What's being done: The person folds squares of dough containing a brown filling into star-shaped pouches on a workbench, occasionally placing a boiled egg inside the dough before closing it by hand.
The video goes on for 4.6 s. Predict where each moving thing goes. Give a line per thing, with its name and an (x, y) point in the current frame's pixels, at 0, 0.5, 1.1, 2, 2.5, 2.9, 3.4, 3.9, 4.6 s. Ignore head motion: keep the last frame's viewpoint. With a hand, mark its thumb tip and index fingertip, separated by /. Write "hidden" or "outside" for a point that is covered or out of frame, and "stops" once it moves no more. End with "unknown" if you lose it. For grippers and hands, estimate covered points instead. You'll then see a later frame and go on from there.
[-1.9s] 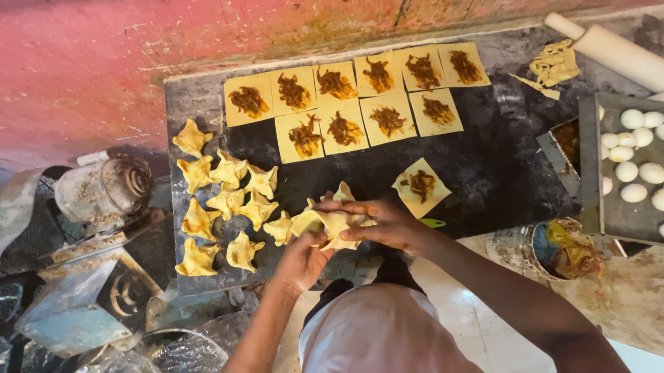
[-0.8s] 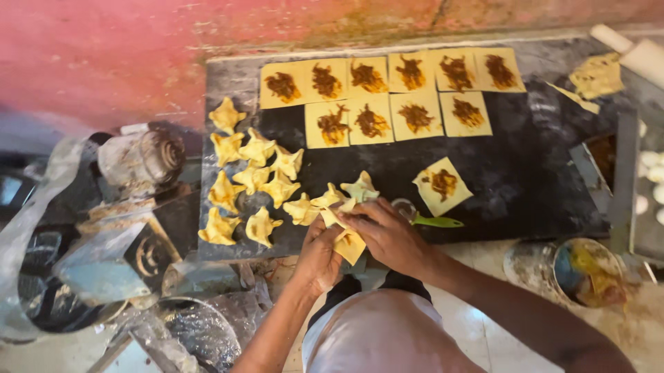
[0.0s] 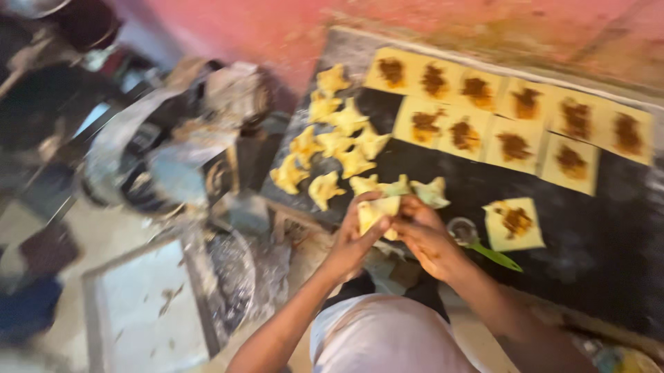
star-shaped dough pouch: (378, 216) (397, 209) (465, 211) (491, 231) (449, 211) (404, 195) (377, 174) stops
dough square with filling: (570, 163) (570, 163) (570, 163) (570, 163) (570, 163) (570, 163) (570, 163) (570, 163) (584, 188)
left hand: (386, 222)/(381, 197) (408, 226)/(403, 198) (499, 237)/(490, 212) (562, 265)/(538, 229) (482, 226)/(473, 203) (362, 203)/(339, 189) (354, 194)/(345, 179) (531, 240)/(528, 227) (558, 198)/(555, 199)
right hand: (390, 219)/(388, 205) (421, 228)/(420, 216) (522, 250)/(522, 242) (585, 258)/(582, 241) (497, 249)/(492, 228) (413, 200)/(408, 190) (417, 172)/(423, 159) (619, 304)/(615, 297) (624, 195)/(625, 200)

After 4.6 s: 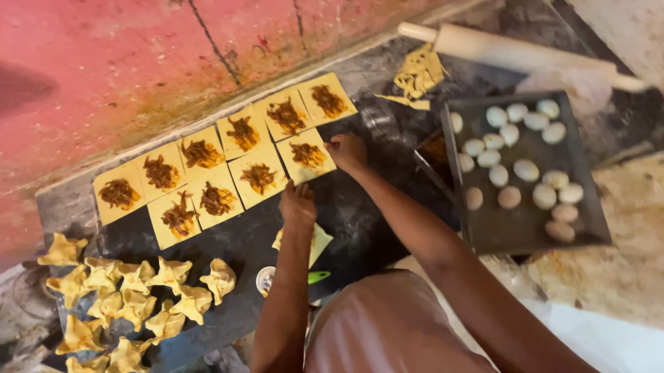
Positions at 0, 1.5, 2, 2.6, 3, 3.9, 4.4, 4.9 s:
dough square with filling: (306, 156) (342, 235) (331, 249) (264, 292) (281, 279) (328, 185) (319, 188) (307, 190)
boiled egg: (526, 170) hidden (331, 249) (262, 288) (278, 279) (322, 182) (290, 201) (245, 263)
short dough strip: (406, 102) (406, 102) (406, 102) (406, 102) (406, 102) (391, 101) (316, 184) (311, 188)
left hand: (295, 181)/(298, 180) (325, 222)/(344, 211) (316, 243)/(328, 229) (263, 294)/(263, 275) (278, 284)/(279, 266) (333, 184)/(309, 160) (303, 200)/(290, 192) (252, 257)/(245, 254)
right hand: (323, 146)/(331, 146) (521, 176)/(538, 162) (328, 266)/(325, 232) (253, 271)/(243, 260) (281, 260)/(279, 229) (407, 104)/(405, 96) (339, 180)/(327, 172) (314, 208)/(303, 203)

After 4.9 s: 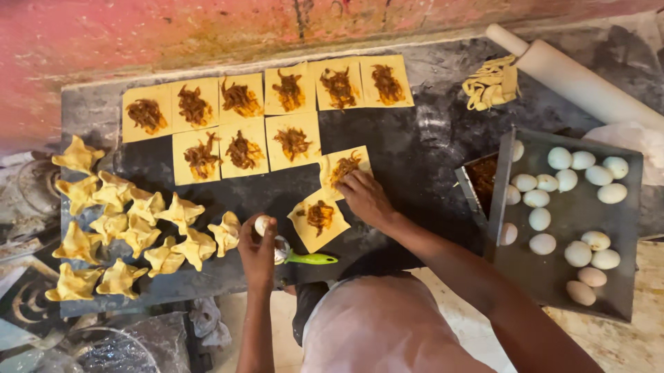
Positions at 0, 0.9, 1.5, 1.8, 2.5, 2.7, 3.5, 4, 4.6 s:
dough square with filling: (345, 171) (329, 172) (327, 172) (337, 169) (355, 174) (352, 171) (188, 240) (155, 271) (74, 304)
boiled egg: (264, 225) (219, 231) (232, 227) (290, 195) (350, 170) (349, 167) (185, 230) (160, 264) hidden
short dough strip: (346, 169) (332, 172) hidden hidden hidden hidden hidden hidden hidden
left hand: (273, 222)/(265, 216) (227, 232)/(223, 220) (241, 228)/(237, 216) (298, 196)/(291, 181) (342, 163)/(333, 146) (343, 165)/(336, 155) (148, 236)/(176, 214) (151, 277)/(148, 254) (73, 292)/(66, 271)
right hand: (346, 191)/(337, 182) (339, 162)/(336, 159) (345, 169)/(338, 158) (331, 193)/(336, 167) (364, 153)/(365, 148) (355, 165)/(365, 144) (203, 231)/(181, 225) (131, 251)/(128, 240) (105, 322)/(71, 321)

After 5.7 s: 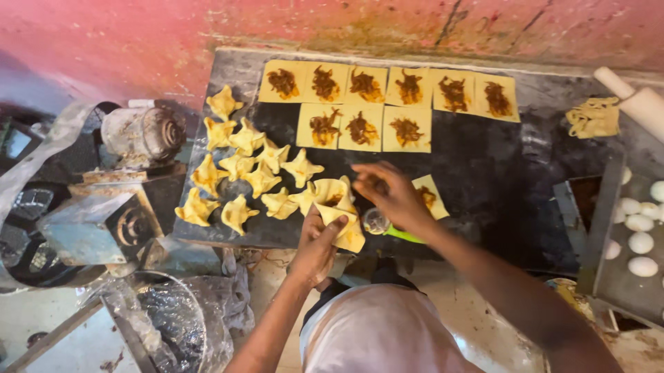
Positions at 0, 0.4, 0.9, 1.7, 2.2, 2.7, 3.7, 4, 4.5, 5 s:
dough square with filling: (336, 212) (380, 210) (447, 209) (468, 209) (414, 207) (324, 189) (298, 121) (292, 113) (300, 111) (300, 111)
dough square with filling: (427, 199) (427, 199) (427, 199) (427, 199) (427, 199) (427, 199) (427, 199) (427, 199) (446, 214) (498, 189)
left hand: (346, 218)/(342, 194) (379, 204)/(376, 183) (457, 214)/(451, 185) (496, 214)/(482, 189) (420, 214)/(412, 196) (328, 209)/(309, 186) (302, 128)/(290, 111) (297, 110)/(278, 84) (437, 207)/(428, 197) (501, 171)/(523, 170)
right hand: (357, 190)/(355, 172) (388, 215)/(380, 199) (468, 232)/(466, 223) (494, 219)/(488, 210) (447, 224)/(436, 215) (343, 214)/(334, 202) (380, 215)/(385, 191) (468, 246)/(469, 237) (471, 221)/(477, 216) (545, 194)/(546, 187)

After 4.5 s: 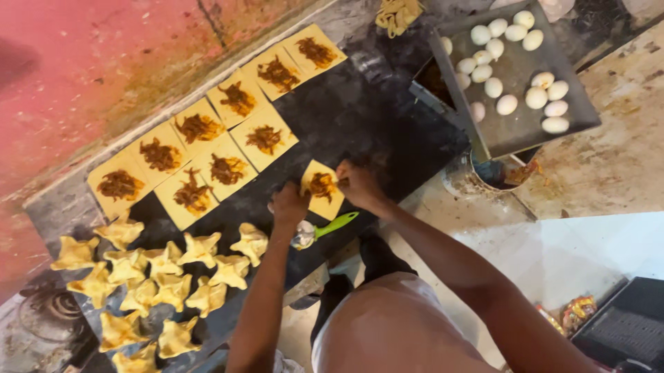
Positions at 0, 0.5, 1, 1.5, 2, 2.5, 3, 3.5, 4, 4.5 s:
dough square with filling: (323, 189) (324, 151) (319, 172) (337, 170) (329, 183) (327, 182) (328, 176) (320, 192) (325, 185) (323, 190)
long dough trimmings: (398, 15) (398, 15) (396, 1) outside (399, 35) (398, 37) (391, 35) stops
green-handled wheel cutter: (323, 229) (323, 229) (323, 229) (323, 229) (323, 229) (323, 229) (323, 229) (307, 242) (399, 71) (408, 125)
left hand: (309, 192)/(297, 189) (296, 151)/(317, 129) (309, 162)/(314, 154) (321, 156)/(329, 155) (321, 167)/(313, 168) (324, 169)/(307, 168) (318, 170)/(301, 151) (307, 181)/(286, 168) (314, 177)/(291, 160) (308, 186)/(287, 167)
right hand: (338, 182)/(339, 174) (351, 132)/(349, 124) (388, 25)/(393, 18) (415, 23)/(409, 22) (401, 78)/(400, 75) (394, 69)/(393, 67) (378, 180)/(382, 180) (338, 224)/(332, 219) (419, 71)/(415, 57) (427, 119)/(426, 117)

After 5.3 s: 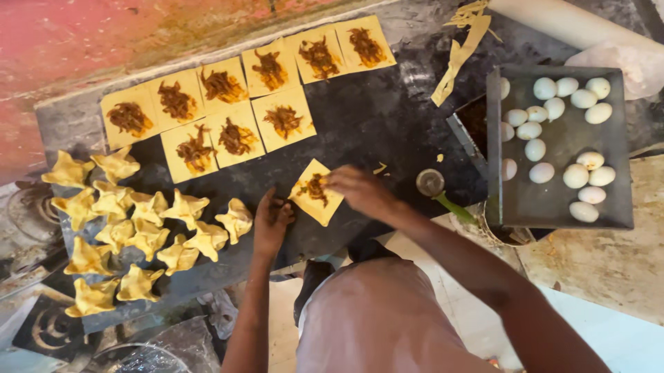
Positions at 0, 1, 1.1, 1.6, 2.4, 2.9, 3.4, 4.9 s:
dough square with filling: (317, 192) (317, 192) (313, 189) (317, 189) (340, 182) (391, 164) (435, 157) (286, 217)
boiled egg: (590, 161) (590, 161) (590, 161) (590, 161) (590, 161) (590, 161) (590, 161) (296, 214)
small looped dough piece: (325, 181) (302, 187) hidden hidden hidden hidden hidden hidden
left hand: (288, 208)/(275, 190) (276, 211)/(269, 194) (278, 210)/(269, 193) (288, 192)/(283, 178) (320, 183)/(340, 164) (397, 156)/(405, 144) (434, 140)/(453, 139) (280, 233)/(272, 210)
right hand: (347, 191)/(329, 184) (312, 193)/(307, 184) (312, 214)/(302, 195) (321, 217)/(317, 188) (468, 140)/(472, 140) (470, 151)/(474, 145) (460, 170)/(449, 154) (276, 195)/(262, 168)

